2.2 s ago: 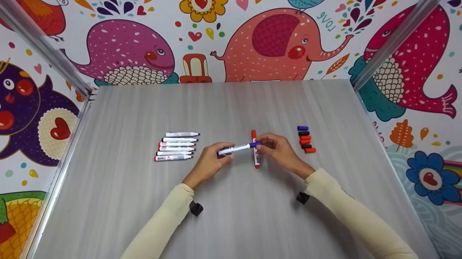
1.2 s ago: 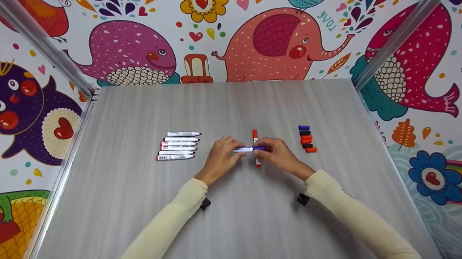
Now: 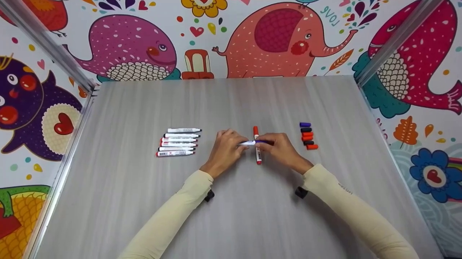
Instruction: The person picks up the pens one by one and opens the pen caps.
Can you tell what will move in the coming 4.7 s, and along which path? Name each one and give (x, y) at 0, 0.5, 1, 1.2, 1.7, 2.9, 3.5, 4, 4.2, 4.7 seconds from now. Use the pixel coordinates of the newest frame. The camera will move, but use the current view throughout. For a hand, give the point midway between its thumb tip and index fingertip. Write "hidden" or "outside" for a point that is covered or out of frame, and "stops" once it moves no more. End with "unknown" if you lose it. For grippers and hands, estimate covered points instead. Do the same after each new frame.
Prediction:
white marker with blue end: (242, 144) (244, 145) (244, 145) (244, 146) (244, 150) (216, 153) (194, 157) (183, 160) (180, 161) (174, 161)
blue marker cap: (261, 142) (259, 143) (257, 144) (256, 145) (257, 148) (287, 144) (301, 150) (308, 151) (310, 151) (312, 151)
left hand: (249, 147) (248, 149) (247, 149) (247, 150) (246, 154) (220, 157) (199, 160) (185, 162) (182, 163) (176, 164)
right hand: (253, 148) (252, 150) (252, 151) (252, 152) (253, 154) (284, 150) (299, 155) (307, 155) (309, 155) (312, 155)

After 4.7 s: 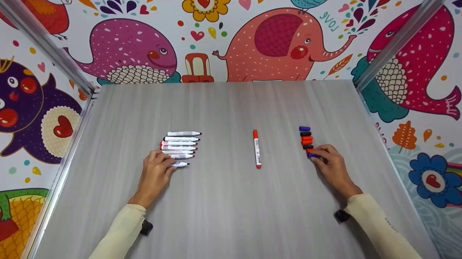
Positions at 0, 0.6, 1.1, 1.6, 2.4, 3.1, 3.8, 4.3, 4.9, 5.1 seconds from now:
left hand: (176, 167) (174, 167) (173, 166) (179, 164) (208, 167) (223, 164) (245, 165) (255, 165) (260, 162) (260, 159)
right hand: (311, 159) (311, 160) (311, 158) (310, 158) (290, 155) (275, 152) (264, 146) (260, 143) (254, 139) (253, 138)

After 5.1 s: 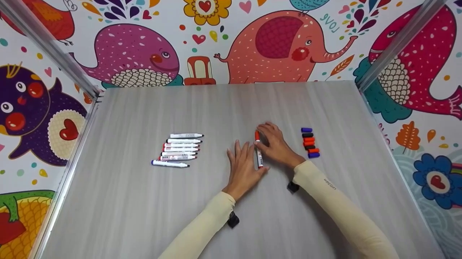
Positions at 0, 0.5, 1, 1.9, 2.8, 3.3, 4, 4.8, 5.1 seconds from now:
white marker with red end: (259, 155) (259, 155) (255, 152) (240, 152) (243, 155) (243, 157) stops
red marker cap: (257, 135) (257, 136) (260, 134) (259, 148) (261, 154) (261, 157) stops
left hand: (261, 160) (261, 161) (255, 162) (240, 156) (246, 159) (247, 161) stops
right hand: (255, 139) (254, 141) (259, 139) (258, 153) (254, 160) (254, 163) stops

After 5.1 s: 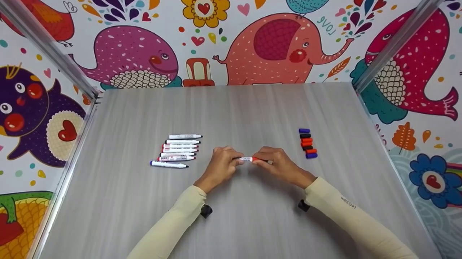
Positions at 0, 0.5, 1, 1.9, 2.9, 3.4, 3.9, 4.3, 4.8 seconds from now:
white marker with blue end: (169, 165) (169, 165) (169, 165) (169, 165) (169, 165) (169, 165) (169, 165) (169, 165) (178, 162)
white marker with red end: (243, 159) (244, 159) (243, 159) (222, 155) (204, 163) (187, 171) (176, 175) (173, 172) (175, 171)
red marker cap: (256, 159) (257, 159) (257, 160) (282, 146) (291, 155) (298, 162) (307, 164) (311, 163) (313, 161)
left hand: (245, 163) (246, 163) (245, 164) (222, 159) (206, 167) (189, 175) (177, 178) (172, 175) (175, 174)
right hand: (252, 166) (253, 167) (252, 167) (277, 152) (289, 161) (295, 168) (305, 170) (309, 168) (312, 166)

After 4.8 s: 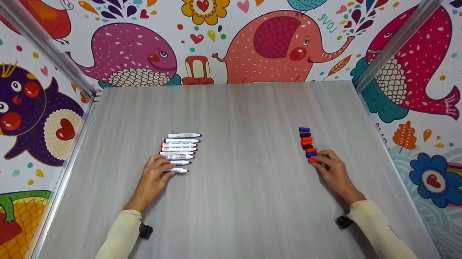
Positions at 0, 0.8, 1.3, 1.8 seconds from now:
left hand: (174, 173) (177, 169) (176, 169) (180, 165)

